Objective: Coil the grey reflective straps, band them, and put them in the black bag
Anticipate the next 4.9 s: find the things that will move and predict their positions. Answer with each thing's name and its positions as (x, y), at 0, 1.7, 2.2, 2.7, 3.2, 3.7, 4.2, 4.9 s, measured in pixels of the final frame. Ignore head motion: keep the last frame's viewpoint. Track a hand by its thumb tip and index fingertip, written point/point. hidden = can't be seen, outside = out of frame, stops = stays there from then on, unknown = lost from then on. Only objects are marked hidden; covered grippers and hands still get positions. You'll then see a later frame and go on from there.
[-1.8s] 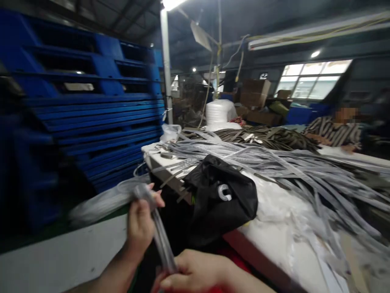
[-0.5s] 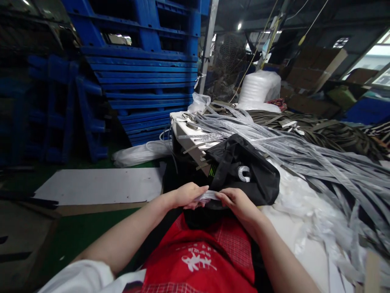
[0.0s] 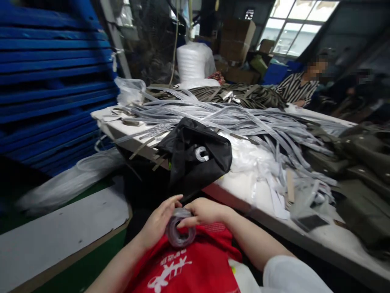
grey reflective strap: (181, 228) hidden hidden hidden (188, 229) (190, 217) (184, 189) (196, 192)
tan and white paper band: hidden hidden hidden hidden (291, 181) (238, 212) (206, 227) (197, 207)
right hand: (178, 231)/(185, 226) (270, 200)/(270, 203) (277, 185)/(277, 177) (274, 187)/(274, 187) (280, 195)/(277, 197) (239, 207)/(237, 214) (205, 220)/(205, 227) (197, 199)/(196, 207)

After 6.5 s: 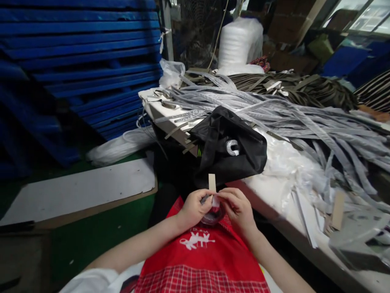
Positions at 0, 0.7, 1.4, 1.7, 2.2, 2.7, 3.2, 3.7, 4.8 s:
grey reflective strap: (212, 212) (215, 220) (216, 224) (211, 208) (221, 202) (222, 199) (226, 198) (230, 190) (233, 184)
tan and white paper band: (213, 192) (222, 204) (220, 220) (217, 203) (224, 197) (223, 195) (228, 195) (234, 193) (239, 197)
left hand: (212, 197)/(217, 196) (221, 213)/(219, 195) (220, 220)/(223, 221) (220, 193)/(223, 198) (227, 191)/(228, 193) (226, 190)/(226, 187) (232, 191)/(231, 187) (236, 186)/(233, 182) unknown
right hand: (223, 200)/(216, 197) (219, 212)/(219, 206) (221, 214)/(219, 215) (227, 213)/(215, 194) (285, 212)/(285, 198) (389, 255)/(373, 255) (377, 264)/(360, 264) (246, 209)/(239, 213) (231, 195)/(226, 195)

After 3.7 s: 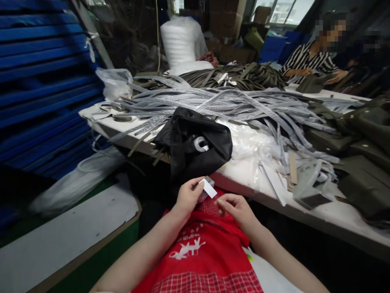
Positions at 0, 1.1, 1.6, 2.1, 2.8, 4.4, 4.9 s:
grey reflective strap: (204, 187) (201, 182) (198, 186) (199, 182) (200, 180) hidden hidden
tan and white paper band: (208, 189) (209, 193) (207, 196) (199, 191) (201, 185) hidden hidden
grey reflective strap: hidden hidden hidden hidden hidden (276, 113) (231, 91)
right hand: (218, 201)/(216, 206) (199, 194)/(198, 196) (199, 194)/(203, 196) (202, 190)/(195, 184) (201, 191)/(198, 185) (273, 119)/(277, 117) (238, 105)/(234, 114)

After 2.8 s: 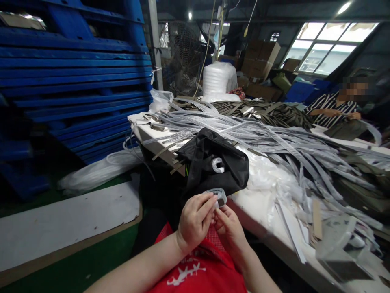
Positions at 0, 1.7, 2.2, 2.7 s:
grey reflective strap: hidden (299, 152) (257, 126) outside
right hand: (215, 210)/(211, 204) (295, 158)/(300, 156) (262, 139)/(257, 145) (197, 226)/(195, 228)

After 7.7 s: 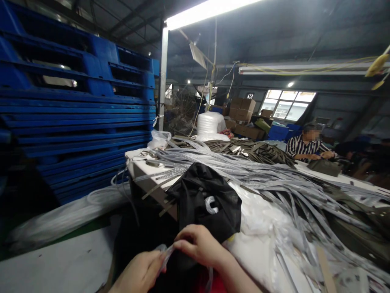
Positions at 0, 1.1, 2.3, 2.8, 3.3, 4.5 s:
grey reflective strap: (166, 255) (174, 266) outside outside outside outside
tan and white paper band: hidden hidden (319, 245) (319, 245) (316, 258) (248, 234)
left hand: (169, 255)/(166, 279) (174, 253)/(163, 285) (200, 287)/outside unknown
right hand: (175, 246)/(175, 246) (180, 261)/(188, 272) (271, 260)/(269, 268) (323, 266)/(328, 265) (317, 251)/(315, 251) (258, 257)/(255, 259)

